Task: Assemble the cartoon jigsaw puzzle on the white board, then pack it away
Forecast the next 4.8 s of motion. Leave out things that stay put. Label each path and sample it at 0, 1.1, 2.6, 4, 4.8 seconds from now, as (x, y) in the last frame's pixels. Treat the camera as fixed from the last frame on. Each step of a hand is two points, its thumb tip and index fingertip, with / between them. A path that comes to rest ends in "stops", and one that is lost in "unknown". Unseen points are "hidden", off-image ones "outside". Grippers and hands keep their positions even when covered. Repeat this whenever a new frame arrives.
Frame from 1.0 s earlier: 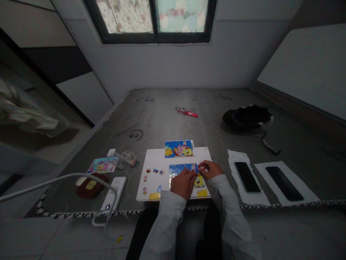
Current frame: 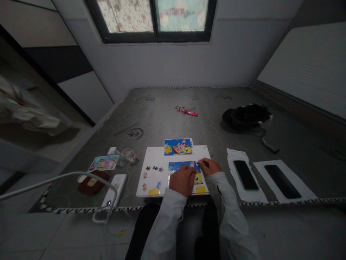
blue edge puzzle piece: (159, 185) (162, 183) (192, 164) stops
left hand: (193, 173)/(195, 171) (161, 184)/(160, 182) (195, 175)/(197, 172) stops

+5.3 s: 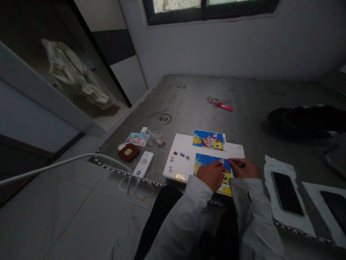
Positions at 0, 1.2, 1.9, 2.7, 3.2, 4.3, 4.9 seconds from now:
pink puzzle piece: (172, 159) (172, 159) (172, 159) (172, 159) (172, 159) (179, 162) (184, 160)
pink and purple puzzle piece: (171, 169) (171, 169) hidden hidden (170, 168) (177, 165) (181, 163)
left hand: (224, 174)/(226, 170) (206, 161)/(206, 159) (197, 162)/(196, 162) (187, 156)/(187, 155) (168, 169)/(167, 164) (177, 165)/(176, 161) (175, 159)/(174, 158)

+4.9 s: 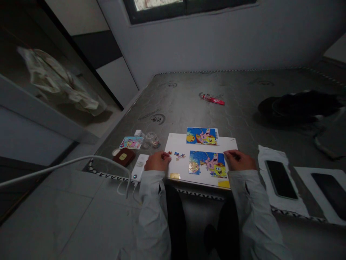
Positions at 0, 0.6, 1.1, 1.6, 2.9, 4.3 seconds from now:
red puzzle piece: (169, 153) (174, 154) hidden hidden (177, 150) (177, 150)
left hand: (169, 159)/(168, 158) (174, 156)/(175, 153) (175, 153)/(175, 153) (171, 153)/(168, 152) (202, 160)/(204, 158) (177, 148)/(178, 150)
right hand: (227, 152)/(227, 153) (227, 152)/(226, 153) (227, 152)/(227, 153) (228, 152)/(227, 153) (209, 159)/(208, 161) (210, 157)/(209, 160)

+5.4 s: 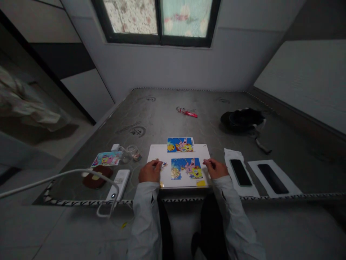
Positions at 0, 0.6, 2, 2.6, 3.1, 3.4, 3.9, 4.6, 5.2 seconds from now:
pale multicolored puzzle piece: hidden hidden (169, 164) (172, 170) (171, 168) (176, 168) (184, 170) (180, 169) (180, 169)
left hand: (160, 163)/(160, 163) (166, 166)/(164, 163) (169, 168)/(172, 163) (172, 171)/(171, 166) (172, 168)/(169, 164) (177, 169)/(176, 164) (186, 174)/(184, 168) (178, 169)/(176, 168) (177, 169)/(176, 168)
right hand: (205, 161)/(204, 164) (216, 187)/(212, 193) (214, 193)/(212, 199) (196, 188)/(195, 193) (186, 163)/(187, 165) (187, 167)/(187, 167) (186, 169)/(188, 170) (184, 170)/(185, 173) (184, 170)/(186, 173)

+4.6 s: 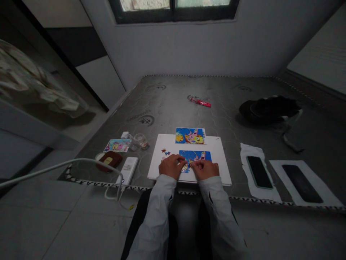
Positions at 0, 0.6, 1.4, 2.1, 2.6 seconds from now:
left hand: (186, 162)/(184, 160) (185, 162)/(184, 160) (166, 151)/(167, 150) (162, 152)/(161, 151) (169, 151)/(168, 150)
right hand: (193, 163)/(194, 167) (192, 163)/(194, 167) (202, 158)/(204, 162) stops

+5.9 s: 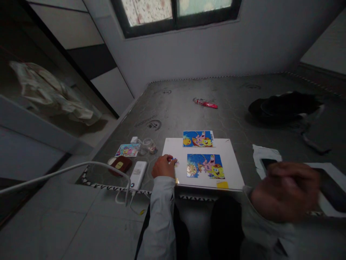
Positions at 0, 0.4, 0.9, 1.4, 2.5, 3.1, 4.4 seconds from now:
red puzzle piece: hidden hidden hidden (168, 157) (168, 157) (168, 157) (201, 165)
dark blue puzzle piece: (175, 160) (177, 160) (177, 157) (197, 167) (198, 169) hidden hidden
left hand: (175, 161)/(173, 159) (177, 160)/(173, 161) (177, 158)/(176, 156) (197, 166)/(197, 166) (196, 170)/(196, 168) (191, 163)/(191, 162) (198, 166)/(199, 165)

